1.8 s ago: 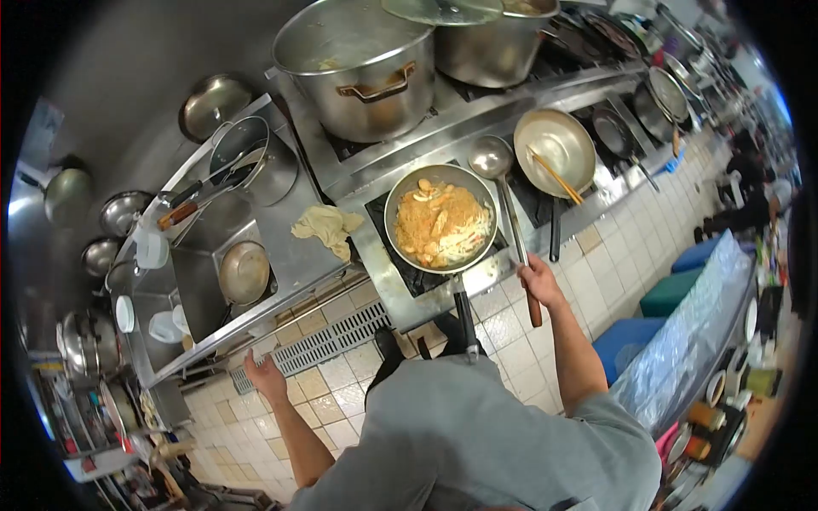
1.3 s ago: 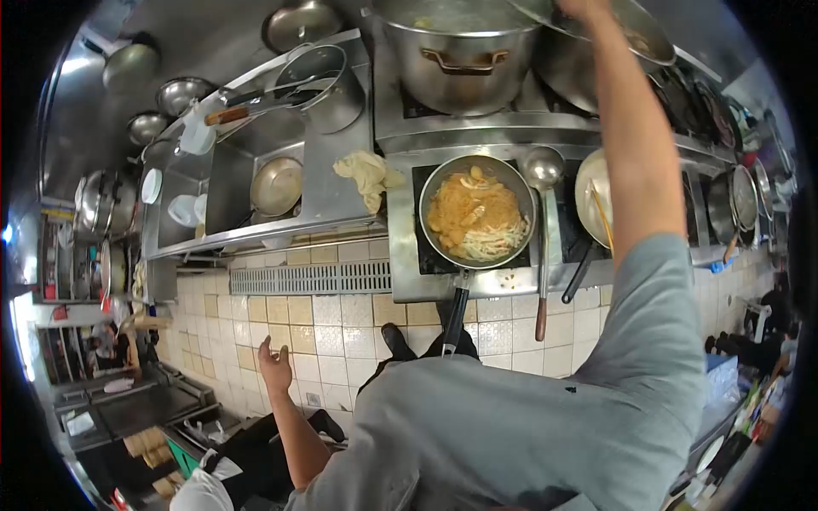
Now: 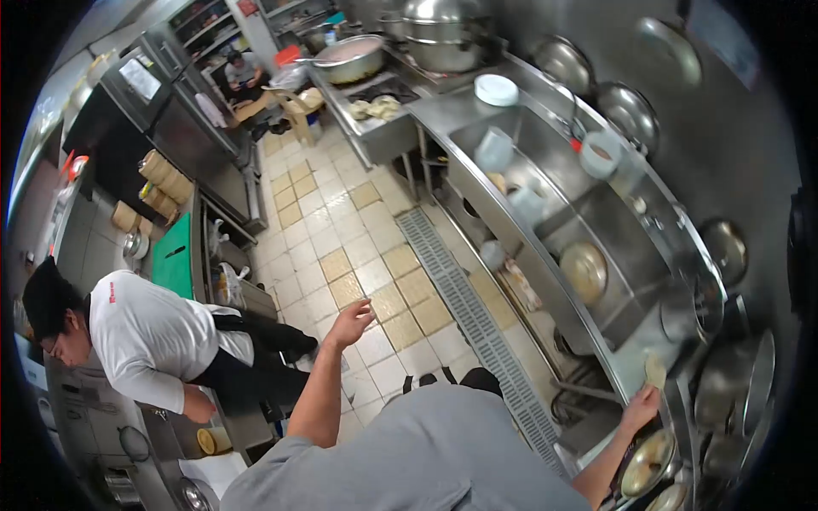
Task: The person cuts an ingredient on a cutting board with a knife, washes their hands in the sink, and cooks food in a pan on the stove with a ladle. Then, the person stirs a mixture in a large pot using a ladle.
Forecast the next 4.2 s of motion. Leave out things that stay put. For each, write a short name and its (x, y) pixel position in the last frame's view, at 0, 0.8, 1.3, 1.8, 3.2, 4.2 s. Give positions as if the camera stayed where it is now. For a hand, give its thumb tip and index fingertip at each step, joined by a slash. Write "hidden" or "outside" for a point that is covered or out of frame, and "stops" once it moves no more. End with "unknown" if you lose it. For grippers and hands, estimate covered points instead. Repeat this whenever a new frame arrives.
long metal slotted ladle: (307, 60) (307, 60) (307, 60) (307, 60) (333, 50) (316, 57)
left hand: (373, 316)/(368, 304) (298, 284)/(295, 285) (256, 139)/(255, 141) (286, 81)/(289, 81) (311, 50)/(312, 48) (311, 50)/(312, 49)
right hand: (652, 385)/(647, 391) (300, 108)/(300, 108) (315, 80)/(317, 79) (300, 49)/(304, 50) (322, 51)/(327, 48) (307, 51)/(310, 55)

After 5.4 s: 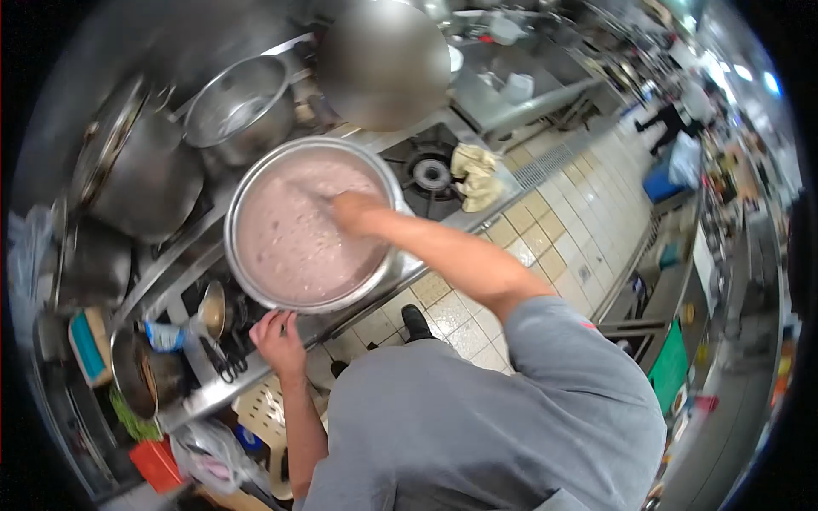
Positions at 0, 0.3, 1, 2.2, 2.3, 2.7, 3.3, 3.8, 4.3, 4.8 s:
long metal slotted ladle: (325, 199) (328, 246) (329, 265) (310, 232) (328, 245) (372, 259) (367, 191) (357, 280) (352, 225) (361, 191)
left hand: (293, 315)/(288, 311) (289, 319)/(283, 315) (283, 326)/(283, 326) (287, 322)/(283, 320) (288, 322)/(284, 320) (286, 320)/(282, 319) (283, 323)/(279, 321) (285, 323)/(281, 321) (275, 334)/(268, 329) (258, 350)/(247, 345)
right hand: (347, 220)/(347, 216) (368, 259)/(345, 247) (369, 261)/(346, 257) (339, 252)/(318, 239) (368, 255)/(340, 244) (418, 254)/(392, 251) (398, 212)/(378, 199) (363, 286)/(356, 284) (397, 249)/(379, 239) (387, 221)/(376, 201)

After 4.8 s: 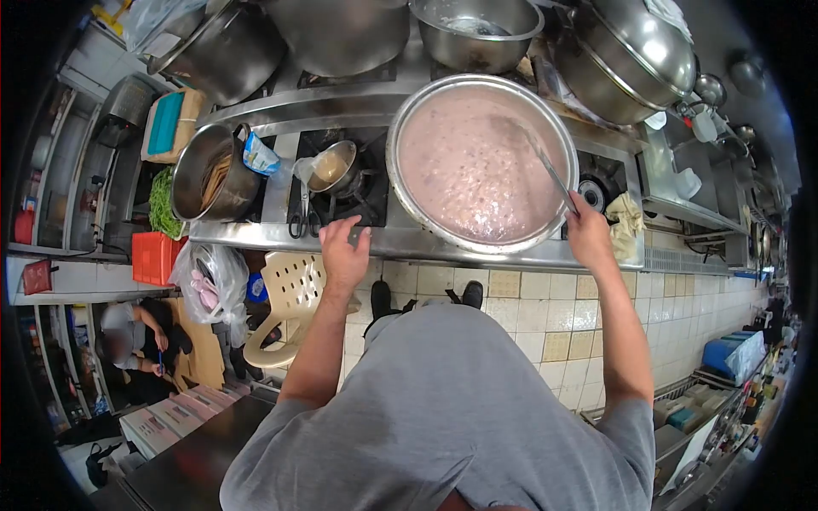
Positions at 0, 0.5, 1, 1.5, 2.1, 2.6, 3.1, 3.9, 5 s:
long metal slotted ladle: (551, 170) (519, 213) (537, 196) (539, 213) hidden hidden hidden hidden hidden
left hand: (366, 231)/(358, 220) (369, 242)/(361, 227) (444, 302)/(438, 286) (527, 329)/(525, 311) (612, 316)/(603, 314) (661, 293)/(658, 292) (703, 320)/(701, 317) (705, 356)/(702, 348) (715, 324)/(711, 324)
right hand: (570, 214)/(570, 191) (577, 266)/(562, 235) (602, 255)/(611, 236) (537, 457)/(534, 458) (653, 412)/(648, 414) (657, 415)/(653, 417) (692, 463)/(692, 461) (678, 482)/(676, 482) (748, 359)/(748, 358)

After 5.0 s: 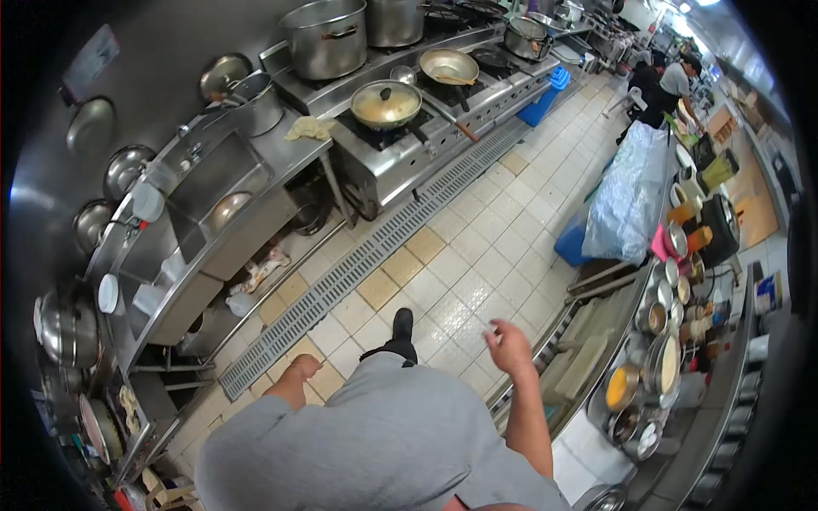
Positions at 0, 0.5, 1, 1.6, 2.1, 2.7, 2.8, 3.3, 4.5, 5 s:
empty frying pan with black handle: (449, 68) (449, 68) (449, 68) (460, 48) (394, 81) (305, 374) (267, 378) (198, 447) (115, 355) (104, 364)
wooden chopsticks: (455, 80) (455, 80) (453, 65) (488, 66) (504, 56) hidden hidden hidden hidden hidden
pale yellow cloth: (130, 410) (130, 410) (130, 410) (130, 410) (130, 410) (130, 410) (130, 410) (130, 410) (123, 401) (118, 347)
left hand: (323, 363)/(319, 367) (470, 144)/(475, 144) (468, 88)/(454, 93) (486, 68)/(484, 73) (482, 106)/(482, 112) (395, 344)/(403, 352) (352, 363)/(356, 365) outside (114, 403)/(110, 401) (110, 372)/(102, 363)
right hand: (490, 336)/(497, 326) (502, 191)/(504, 193) (465, 70)/(463, 71) (499, 75)/(496, 72) (474, 63)/(471, 57) (393, 291)/(402, 303) (353, 350)/(365, 360) (213, 450)/(216, 448) (131, 413)/(133, 407) (122, 421)/(126, 415)

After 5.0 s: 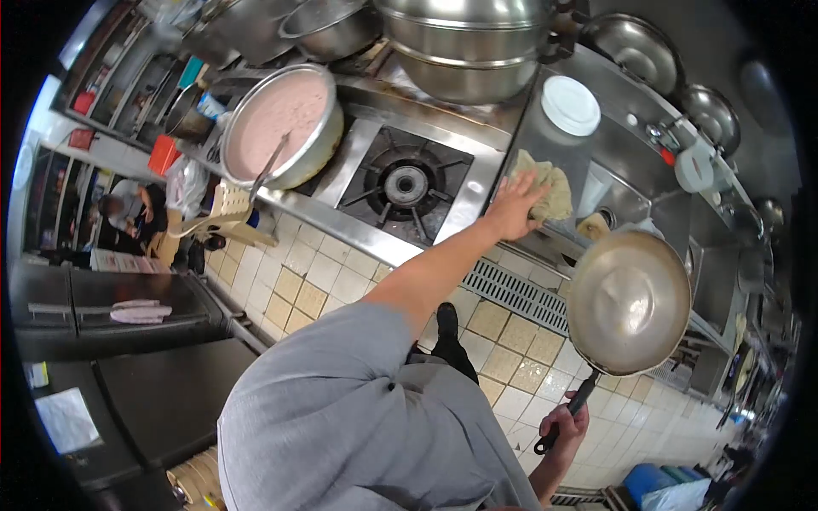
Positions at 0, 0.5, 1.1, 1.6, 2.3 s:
long metal slotted ladle: (271, 161) (271, 161) (271, 161) (252, 124) (301, 115)
empty frying pan with black handle: (629, 303) (418, 173) (415, 160) stops
left hand: (531, 215)/(541, 193) (300, 274)/(304, 277) (262, 198)/(272, 199) (276, 201)/(278, 201) (269, 203)/(276, 205)
right hand: (565, 405)/(569, 393) (422, 264)/(419, 259) (247, 185)/(237, 171) (214, 142)/(209, 137) (264, 119)/(263, 116)

